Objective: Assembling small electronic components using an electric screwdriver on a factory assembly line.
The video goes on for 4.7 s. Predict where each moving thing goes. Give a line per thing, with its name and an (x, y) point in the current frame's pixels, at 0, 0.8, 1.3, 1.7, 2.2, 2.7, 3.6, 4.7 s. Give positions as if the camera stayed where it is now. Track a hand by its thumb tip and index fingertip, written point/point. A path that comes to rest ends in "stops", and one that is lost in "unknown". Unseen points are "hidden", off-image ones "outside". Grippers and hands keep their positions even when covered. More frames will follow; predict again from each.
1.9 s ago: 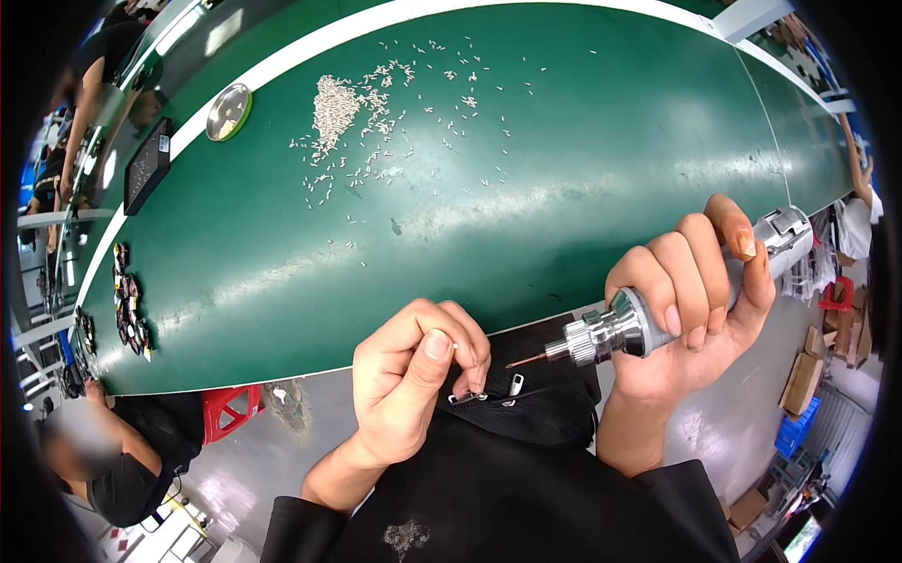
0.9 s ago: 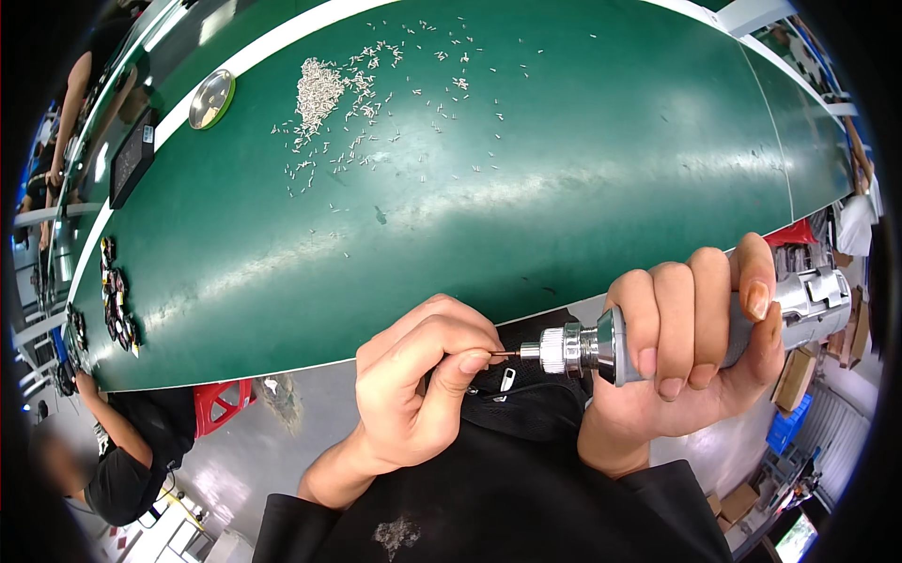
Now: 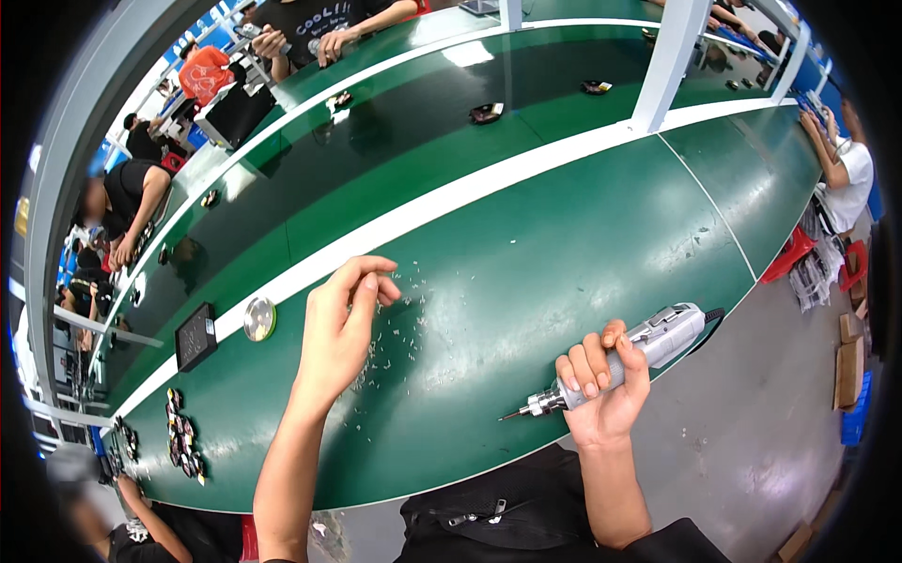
silver electric screwdriver: (627, 359) (637, 346) (641, 370) (602, 419) (588, 435) (591, 428) (607, 384) (607, 380)
small black electronic module: (486, 113) (481, 108) (543, 254) (514, 406) (527, 419) (532, 414) (533, 420) (213, 428)
tiny silver screw: (502, 419) (515, 408) (521, 440) (489, 499) hidden hidden hidden hidden
left hand: (380, 276)/(397, 268) (473, 127)/(467, 107) (497, 286)/(530, 251) (493, 427)/(515, 393) (505, 432)/(518, 408) (506, 439)/(522, 413) (506, 445)/(520, 421) (265, 442)/(240, 420)
right hand: (627, 336)/(615, 345) (616, 349)/(608, 352) (631, 365)/(621, 373) (606, 417)/(596, 424) (568, 438)/(558, 443) (568, 438)/(561, 439) (630, 367)/(617, 378) (614, 379)/(606, 381)

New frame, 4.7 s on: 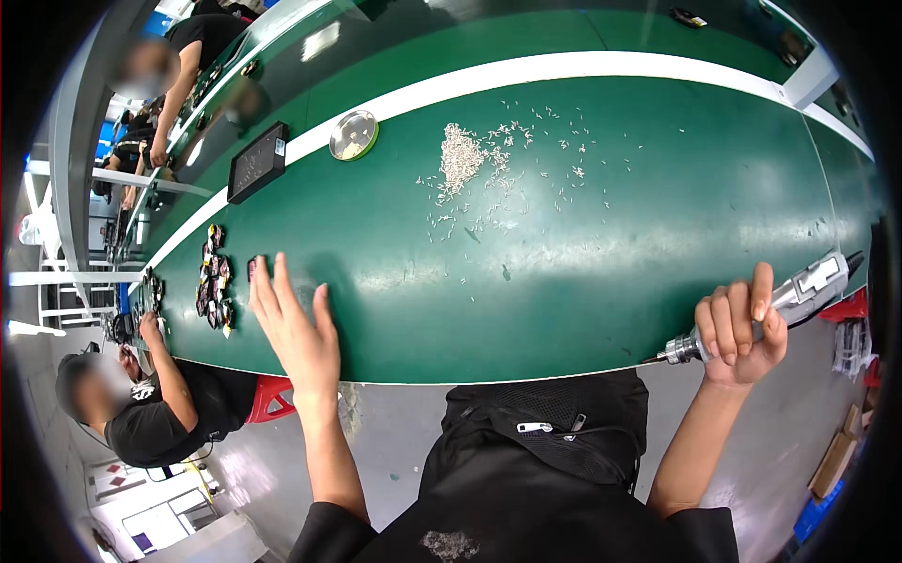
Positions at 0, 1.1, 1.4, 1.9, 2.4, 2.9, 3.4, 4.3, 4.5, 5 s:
silver electric screwdriver: (764, 312) (758, 343) (763, 376) (762, 372) (770, 372) (772, 316) (760, 299) (758, 351) (744, 363) (720, 365)
small black electronic module: (257, 269) (239, 259) stops
small black electronic module: (688, 17) (688, 17) (688, 17) (688, 17) (688, 17) (688, 17) (591, 24) (642, 315) (646, 319) (658, 332)
tiny silver screw: hidden (587, 354) (613, 402) (621, 397) (628, 386) (657, 334) (655, 326) (658, 414) (642, 425) (680, 395)
left hand: (323, 289)/(298, 257) (569, 351)/(574, 347) (605, 389)/(610, 389) (616, 393)/(625, 400) (620, 377)/(622, 380) (594, 215)/(601, 200) (621, 26)/outside (654, 318)/(688, 286) (651, 321)/(689, 296) (648, 339)/(679, 318)
right hand: (773, 314)/(760, 313) (796, 326)/(789, 326) (820, 369)/(810, 361) (821, 370)/(811, 356) (811, 373)/(800, 360) (791, 297)/(784, 295) (758, 294)/(748, 296) (758, 349)/(746, 354) (747, 358)/(736, 363) (703, 361)/(696, 362)

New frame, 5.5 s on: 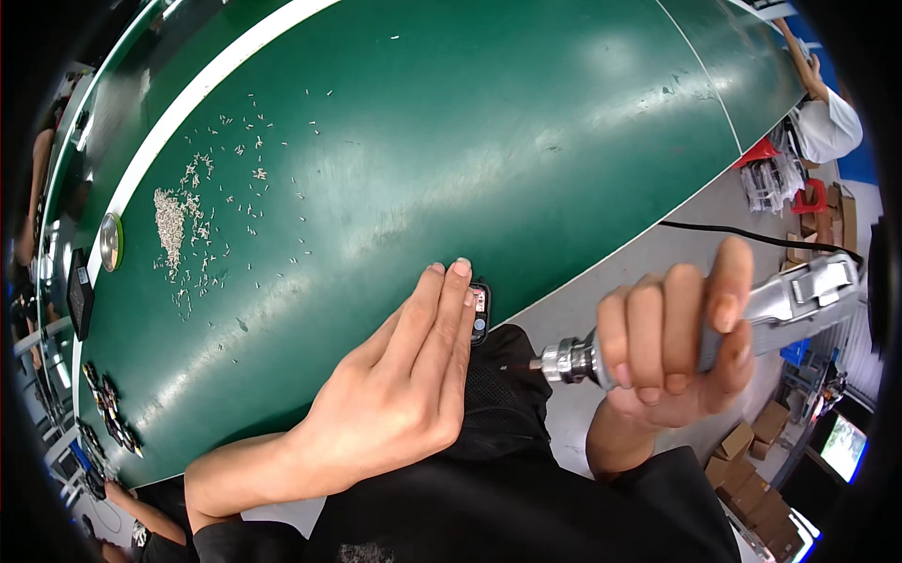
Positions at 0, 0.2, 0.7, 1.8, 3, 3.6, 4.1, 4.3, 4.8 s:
silver electric screwdriver: (705, 331) (698, 292) (658, 268) (697, 283) (582, 222) (575, 243) (589, 381) (574, 383) (595, 405)
small black electronic module: (478, 312) (475, 308) (472, 305) (343, 341) (98, 366) stops
tiny silver screw: (503, 369) (498, 308) hidden hidden hidden hidden hidden hidden hidden
tiny silver screw: hidden hidden hidden hidden hidden (210, 323) (388, 412) (373, 416) (383, 410)
left hand: (430, 347)/(453, 300) (431, 346)/(452, 300) (435, 343)/(451, 303) (353, 367)/(351, 325) (162, 268)/(158, 262) (203, 324)/(204, 309) (362, 411)/(378, 402) (354, 419)/(387, 410) (372, 410)/(398, 408)
right hand: (741, 324)/(711, 317) (780, 287)/(736, 277) (722, 244)/(675, 245) (746, 316)/(710, 285) (594, 195)/(580, 210) (593, 194)/(576, 210) (742, 326)/(700, 343) (732, 329)/(689, 350) (731, 390)/(695, 383)

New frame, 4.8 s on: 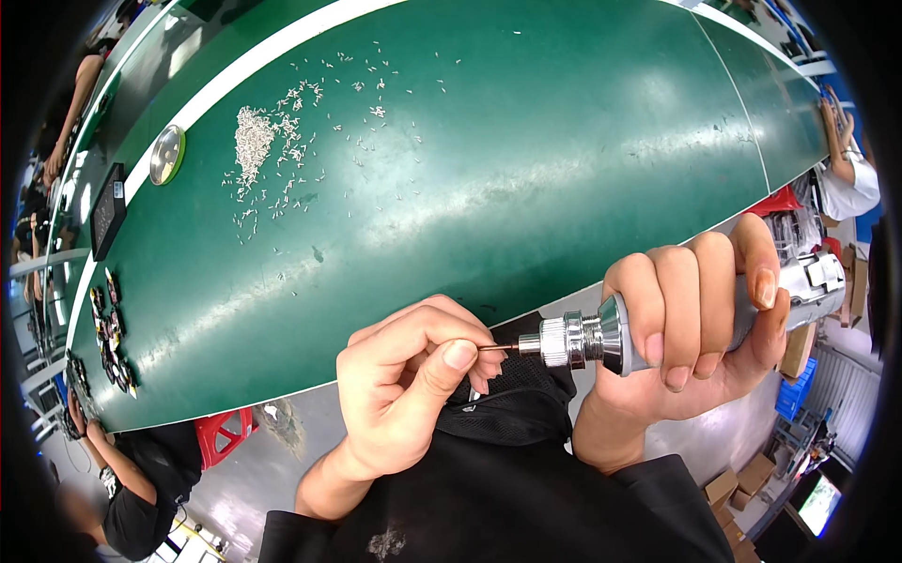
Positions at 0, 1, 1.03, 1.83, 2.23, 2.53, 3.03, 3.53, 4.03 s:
silver electric screwdriver: (698, 320) (656, 221) (655, 221) (662, 212) (680, 250) (664, 289) (638, 299) (610, 308) (614, 301)
small black electronic module: hidden hidden hidden outside (655, 147) (612, 206) (616, 201) (602, 237) (594, 239)
tiny silver screw: (479, 348) (486, 284) (487, 284) (515, 280) (552, 342) (527, 390) (499, 414) hidden hidden
left hand: (472, 344)/(490, 349) (364, 13)/outside outside outside (501, 210)/(575, 195) (497, 256)/(541, 223) (508, 235)/(531, 197) (520, 285)/(550, 245) (516, 294)/(547, 249)
right hand: (786, 298)/(764, 294) (676, 206)/(662, 210) (670, 204)/(657, 207) (646, 216)/(639, 210) (672, 249)/(657, 256) (663, 294)/(649, 302) (617, 310)/(605, 318) (565, 314)/(565, 311) (571, 318)/(570, 317)

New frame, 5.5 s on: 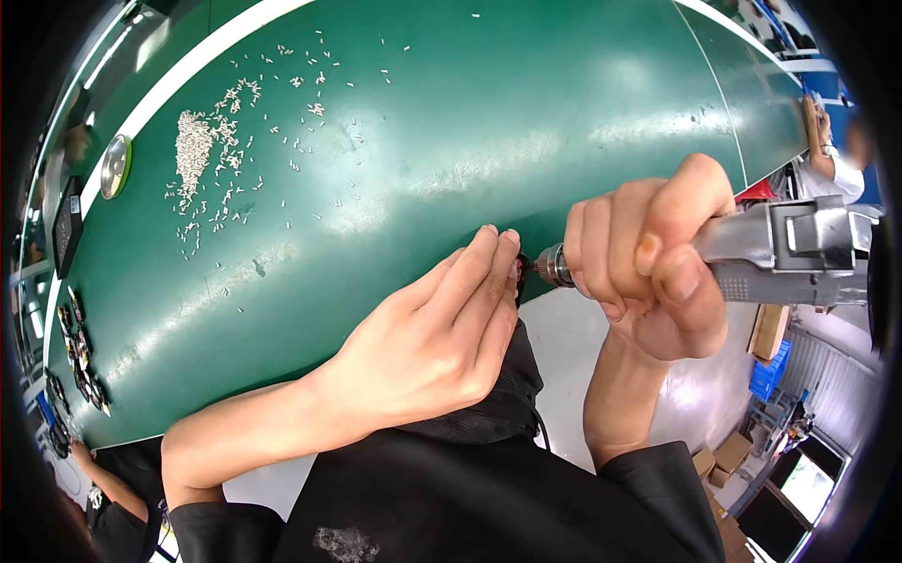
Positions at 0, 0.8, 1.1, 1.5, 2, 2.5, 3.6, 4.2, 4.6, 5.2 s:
silver electric screwdriver: (705, 256) (630, 222) (604, 225) (613, 232) (609, 224) (615, 286) (616, 373) (662, 271) (634, 221) (630, 208)
small black electronic module: (517, 277) (84, 316) stops
tiny silver screw: hidden hidden hidden hidden hidden (370, 349) (393, 379) (423, 329) (437, 286) (452, 296)
left hand: (471, 308)/(492, 268) (150, 326)/(97, 301) (169, 235)/(155, 212) (171, 208)/(165, 201) (208, 288)/(211, 297) (357, 354)/(354, 342) (391, 375)/(398, 374) (250, 298)/(319, 241) outside outside
right hand: (678, 253)/(659, 242) (626, 228)/(609, 224) (612, 212)/(596, 211) (622, 213)/(610, 213) (617, 207)/(602, 209) (673, 245)/(663, 242) (738, 378)/(724, 332) (720, 249)/(706, 237) (628, 205)/(615, 207) (609, 206)/(605, 205)

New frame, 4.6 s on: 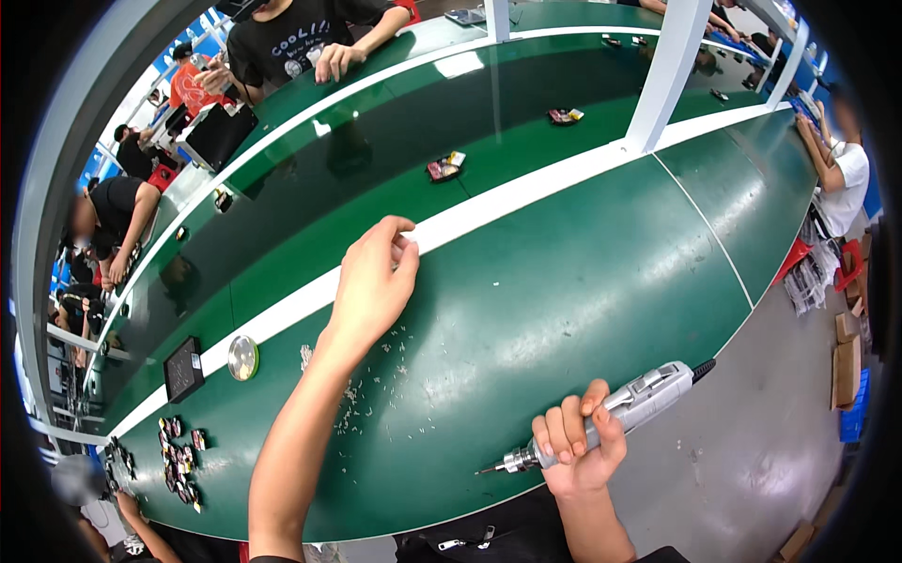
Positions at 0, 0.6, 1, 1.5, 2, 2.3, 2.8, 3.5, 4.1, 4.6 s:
silver electric screwdriver: (606, 418) (604, 409) (620, 434) (591, 473) (570, 482) (598, 482) (616, 455) (588, 451) (582, 472) (602, 458)
small black electronic module: (447, 166) (436, 161) (535, 336) (531, 461) (526, 479) (515, 480) (511, 473) (505, 470) (495, 480) (253, 476)
tiny silver screw: (478, 473) (483, 479) (504, 510) (482, 545) hidden hidden hidden hidden hidden hidden
left hand: (412, 245)/(409, 231) (432, 178)/(425, 153) (488, 339)/(521, 302) (499, 449)/(523, 423) (493, 479)/(508, 457) (491, 487)/(502, 460) (480, 487)/(503, 460) (489, 484)/(502, 461) (485, 483)/(504, 461) (281, 469)/(255, 441)
right hand: (602, 408)/(592, 412) (589, 411)/(584, 413) (608, 439)/(598, 445) (579, 478)/(570, 488) (546, 484)/(539, 485) (583, 488)/(573, 488) (644, 439)/(613, 446) (610, 441)/(589, 445) (542, 497)/(557, 477) (615, 478)/(614, 466)

